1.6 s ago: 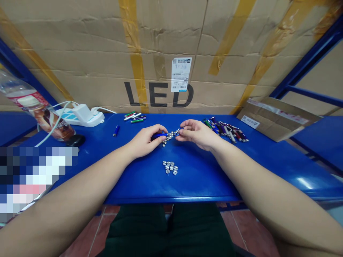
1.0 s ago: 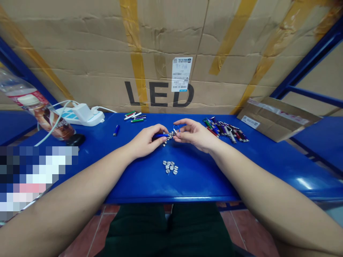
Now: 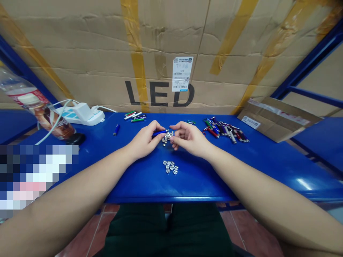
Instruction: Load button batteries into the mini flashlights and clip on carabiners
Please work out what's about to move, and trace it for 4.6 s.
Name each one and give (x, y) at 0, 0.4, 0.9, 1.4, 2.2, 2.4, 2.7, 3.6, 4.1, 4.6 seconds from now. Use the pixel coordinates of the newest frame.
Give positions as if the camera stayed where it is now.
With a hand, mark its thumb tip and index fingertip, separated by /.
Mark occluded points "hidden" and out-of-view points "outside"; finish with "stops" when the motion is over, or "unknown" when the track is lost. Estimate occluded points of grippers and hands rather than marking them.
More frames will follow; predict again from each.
blue mini flashlight: (160, 133) (166, 135) (217, 122) (212, 130) hidden hidden hidden hidden hidden hidden
small metal carabiner: (173, 133) (184, 133) (215, 114) (208, 118) hidden hidden hidden hidden hidden hidden
blue carabiner: hidden hidden (191, 122) (191, 122) (191, 122) (191, 122) (191, 122) (192, 129) (184, 130) (181, 131)
left hand: (164, 133)/(163, 131) (168, 139)/(168, 133) (164, 138)/(164, 133) (164, 138)/(164, 136) (164, 139)/(165, 138) (164, 139)/(165, 138) (164, 139)/(165, 138) (165, 140)/(165, 139) stops
right hand: (169, 139)/(171, 131) (186, 130)/(179, 130) (215, 115)/(215, 112) (203, 119)/(207, 116) (199, 123)/(199, 120) (201, 128)/(200, 127) (206, 130)/(202, 129) (195, 129)/(192, 129) (187, 128)/(184, 128) (184, 131)/(185, 129)

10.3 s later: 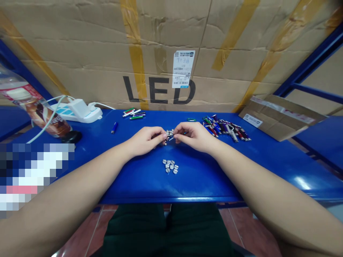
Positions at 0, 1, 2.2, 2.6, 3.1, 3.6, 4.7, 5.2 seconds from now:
blue carabiner: (172, 137) (210, 126) hidden hidden hidden hidden hidden hidden
blue mini flashlight: (114, 128) hidden (152, 134) (155, 135) (157, 137) (159, 139) (155, 136) (156, 135)
left hand: (168, 135)/(165, 141) (123, 130)/(126, 123) (163, 140)/(162, 134) (165, 141)/(166, 135) (166, 143)/(167, 137) (168, 145)/(166, 139) (161, 140)/(164, 138) (161, 140)/(164, 137)
right hand: (174, 136)/(174, 136) (213, 129)/(211, 129) (173, 141)/(170, 141) (175, 143)/(173, 144) (175, 142)/(176, 141) (170, 142)/(171, 144) (174, 141)/(167, 139) (178, 145)/(177, 147)

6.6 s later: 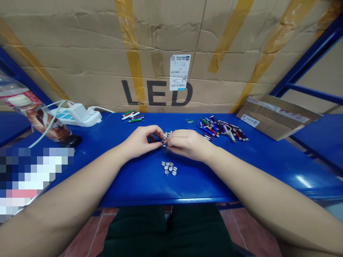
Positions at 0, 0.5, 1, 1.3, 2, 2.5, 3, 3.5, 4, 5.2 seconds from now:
blue mini flashlight: (156, 138) (158, 142) (153, 136) (154, 136) (159, 140) (160, 140) (163, 142) (163, 141) (157, 138) (157, 136)
left hand: (163, 143)/(163, 138) (164, 141)/(161, 129) (162, 141)/(160, 134) (162, 143)/(160, 135) (165, 146)/(165, 140) (166, 146)/(165, 139) (171, 151)/(169, 140) (171, 149)/(168, 140) (165, 142)/(164, 139) (162, 139)/(165, 134)
right hand: (169, 146)/(169, 151) (176, 139)/(171, 137) (176, 142)/(175, 145) (179, 145)/(178, 146) (168, 142)/(172, 142) (168, 145)/(168, 142) (171, 146)/(174, 147) (174, 142)/(173, 143) (196, 133)/(194, 134) (167, 140)/(164, 135)

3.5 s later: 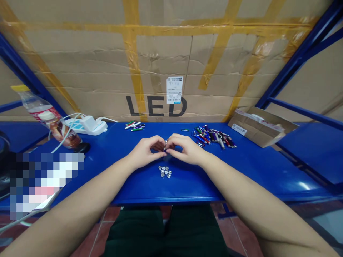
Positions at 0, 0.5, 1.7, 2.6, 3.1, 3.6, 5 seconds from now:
blue mini flashlight: (160, 148) (156, 146) (155, 144) (159, 144) (155, 143) (155, 143) (154, 141)
left hand: (166, 155)/(165, 148) (162, 149)/(161, 147) (160, 146)/(162, 143) (162, 146)/(166, 142) (159, 144)/(161, 143) (160, 146)/(161, 144) (159, 144)/(159, 141)
right hand: (169, 150)/(168, 150) (189, 141)/(188, 143) (163, 148)/(161, 144) (167, 148)/(167, 145) (176, 147)/(172, 148) (172, 149)/(170, 149) (171, 147)/(168, 145)

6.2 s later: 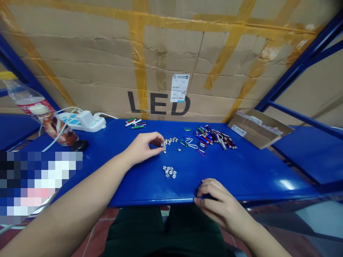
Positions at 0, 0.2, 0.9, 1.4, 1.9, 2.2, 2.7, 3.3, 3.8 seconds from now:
blue mini flashlight: (158, 144) (159, 145) (162, 150) (162, 149) stops
silver flashlight end cap: hidden hidden hidden (172, 167) (172, 167) (172, 167) (171, 166) (175, 147) (173, 147)
silver button battery: (180, 150) (180, 150) (179, 150) (179, 150) (173, 150) (169, 153) hidden hidden hidden
left hand: (164, 149)/(164, 144) (165, 150)/(165, 144) (168, 156)/(170, 149) (167, 155)/(168, 149) (169, 155)/(170, 149) (169, 155)/(171, 149) (166, 152)/(168, 149) (169, 150)/(172, 147) (171, 148)/(172, 147)
right hand: (200, 202)/(195, 204) (200, 195)/(196, 197) (171, 154)/(168, 155) (181, 151)/(177, 150) (174, 150)/(174, 152) (170, 153)/(169, 154) (172, 166)/(173, 166) (176, 148)/(177, 147) (175, 148)/(174, 149)

